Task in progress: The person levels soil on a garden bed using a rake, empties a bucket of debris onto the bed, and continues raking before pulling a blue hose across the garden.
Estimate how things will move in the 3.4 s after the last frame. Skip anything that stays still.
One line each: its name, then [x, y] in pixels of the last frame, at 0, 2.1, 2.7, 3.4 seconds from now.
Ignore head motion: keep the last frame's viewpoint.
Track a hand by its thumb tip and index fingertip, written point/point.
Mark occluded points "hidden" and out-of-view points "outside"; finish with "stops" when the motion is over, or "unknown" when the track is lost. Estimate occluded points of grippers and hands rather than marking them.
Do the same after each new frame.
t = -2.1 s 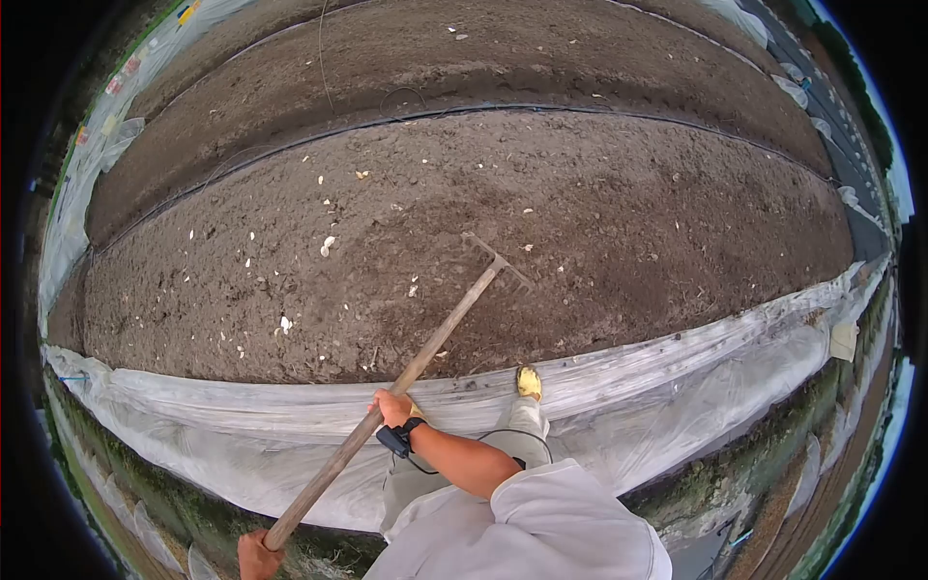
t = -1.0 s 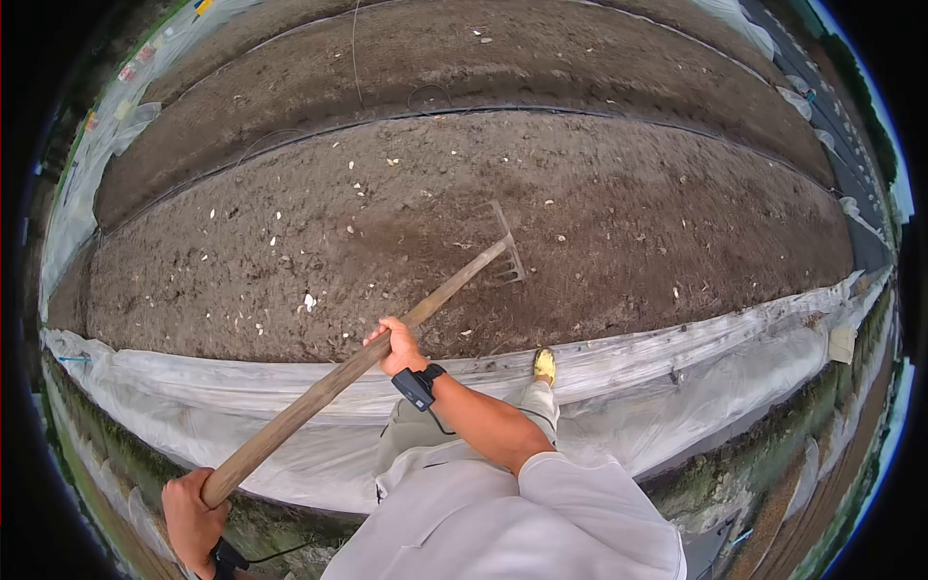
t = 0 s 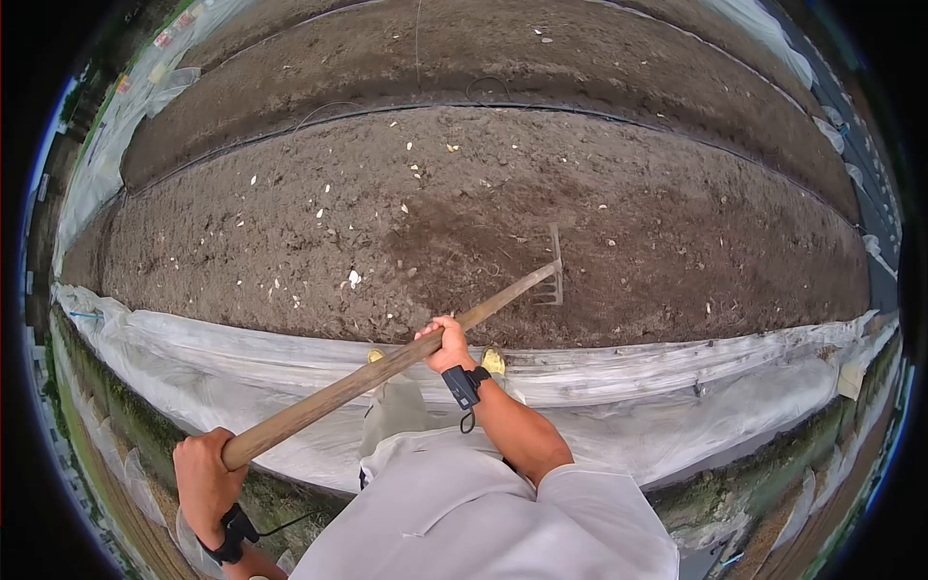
wooden-handled rake: [418, 349] [518, 319] [425, 345] [309, 372]
left hand: [243, 467]/[232, 451] [356, 414]/[353, 401] unknown
right hand: [435, 318]/[439, 326] [503, 313]/[501, 317] unknown

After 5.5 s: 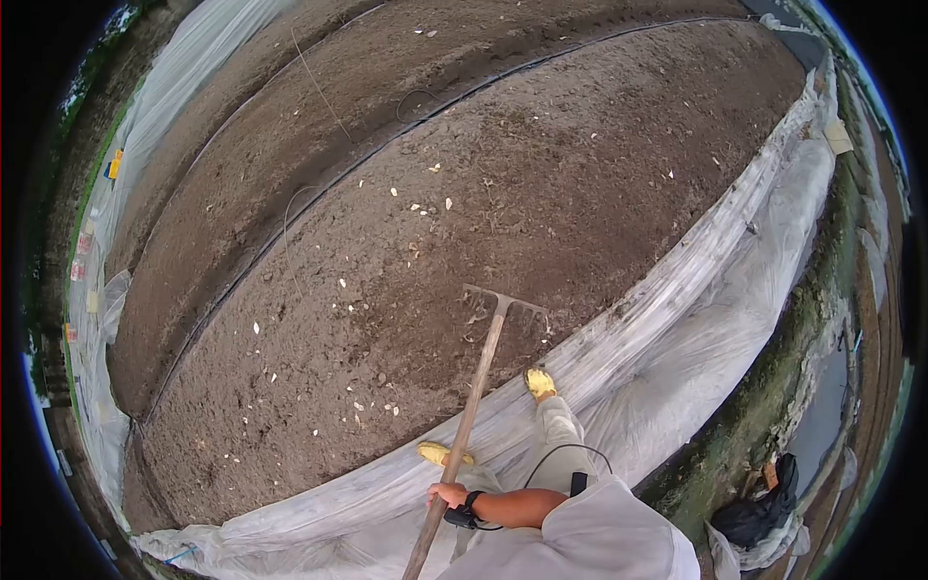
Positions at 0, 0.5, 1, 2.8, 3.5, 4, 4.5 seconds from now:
wooden-handled rake: hidden [546, 386] [326, 491] hidden [220, 531] [300, 516] [329, 483]

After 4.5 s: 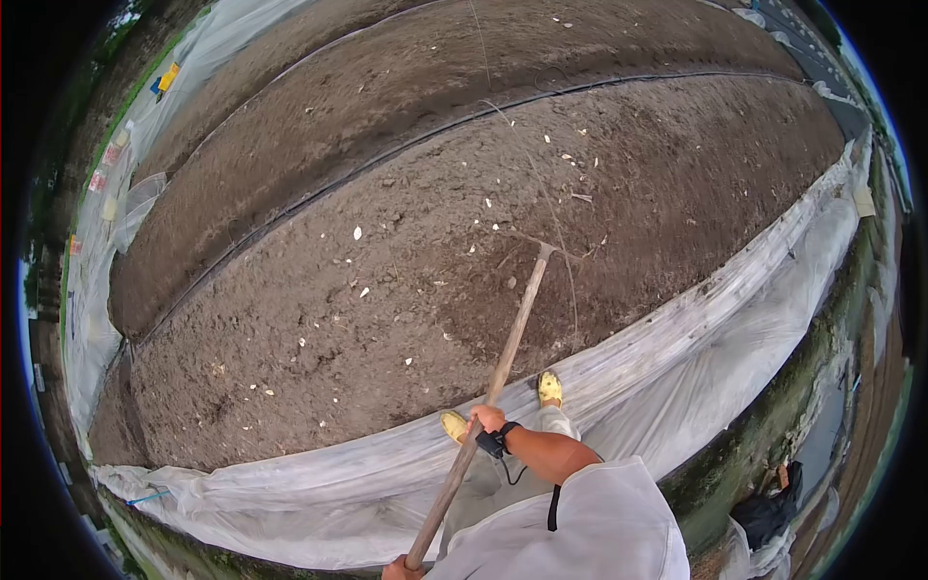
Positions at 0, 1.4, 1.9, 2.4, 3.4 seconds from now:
wooden-handled rake: [490, 397] [461, 399] [394, 433] [331, 482] hidden
left hand: [422, 564]/[412, 559] [343, 568]/[329, 552] outside/[267, 565] outside unknown
right hand: [469, 411]/[472, 415] [452, 383]/[453, 386] [394, 403]/[397, 410] [325, 443]/[330, 449] unknown

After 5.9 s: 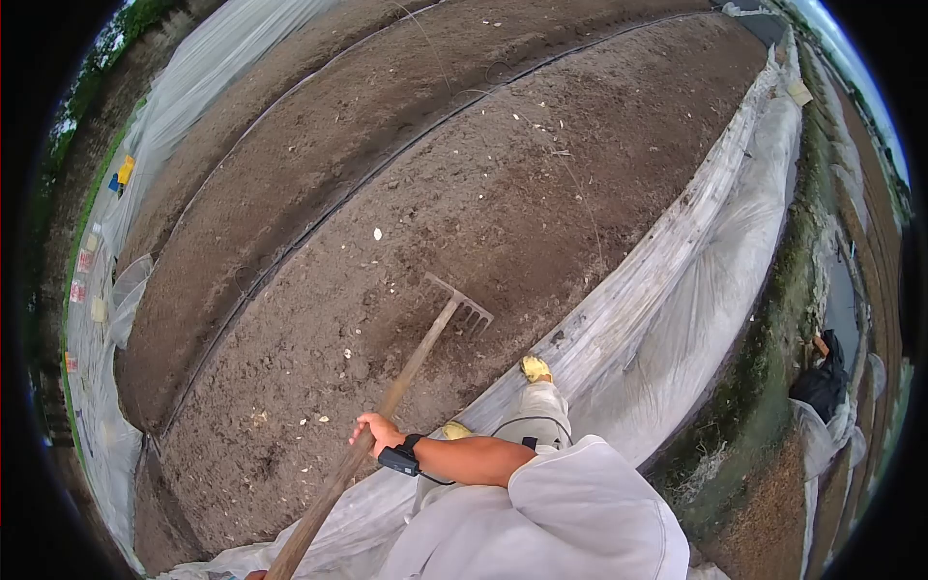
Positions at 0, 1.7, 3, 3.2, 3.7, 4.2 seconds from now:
wooden-handled rake: [377, 426] [353, 488] [423, 430] [438, 416] [288, 509] [349, 525]
left hand: outside/[272, 566] outside unknown
right hand: [367, 411]/[371, 417] [344, 511]/[346, 513] unknown

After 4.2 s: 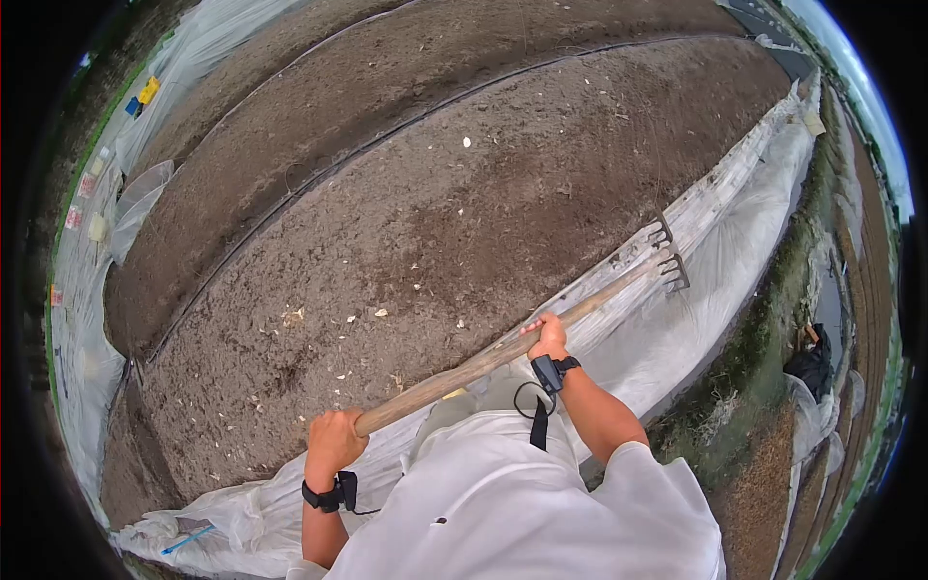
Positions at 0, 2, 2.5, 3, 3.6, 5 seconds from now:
wooden-handled rake: [519, 345] [405, 410] [397, 337] [416, 362] [356, 371] [316, 452]
left hand: [360, 436]/[359, 425] [387, 559]/[385, 560] [363, 490]/[356, 486] [343, 490]/[337, 482] [229, 508]/[218, 481] [261, 553]/[253, 547]
right hand: [538, 315]/[540, 322] [393, 428]/[396, 431] [393, 339]/[395, 344] [414, 355]/[414, 358] [340, 367]/[343, 370] [331, 420]/[334, 428]

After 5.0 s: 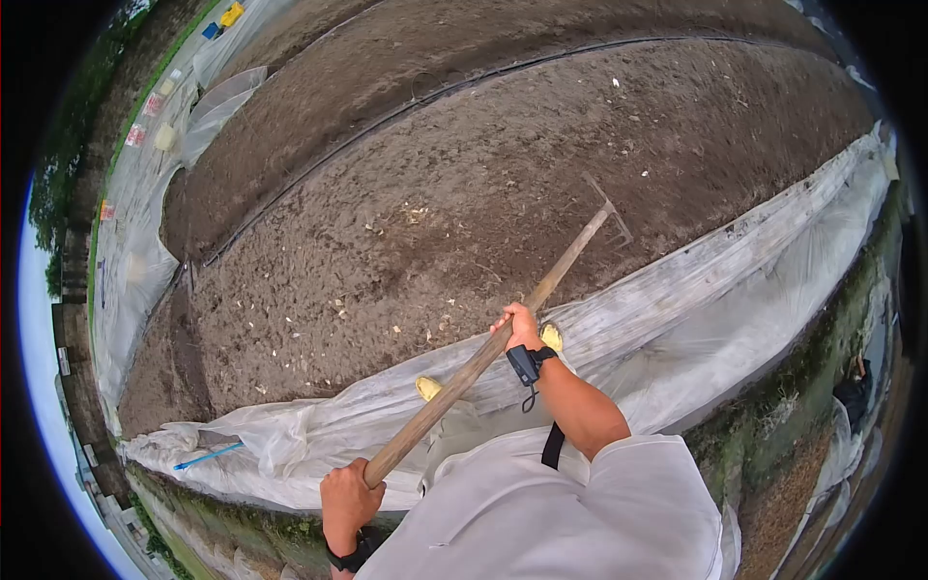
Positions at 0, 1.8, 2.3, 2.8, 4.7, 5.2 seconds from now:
wooden-handled rake: [503, 335] hidden [525, 302] [294, 377] hidden [297, 359]

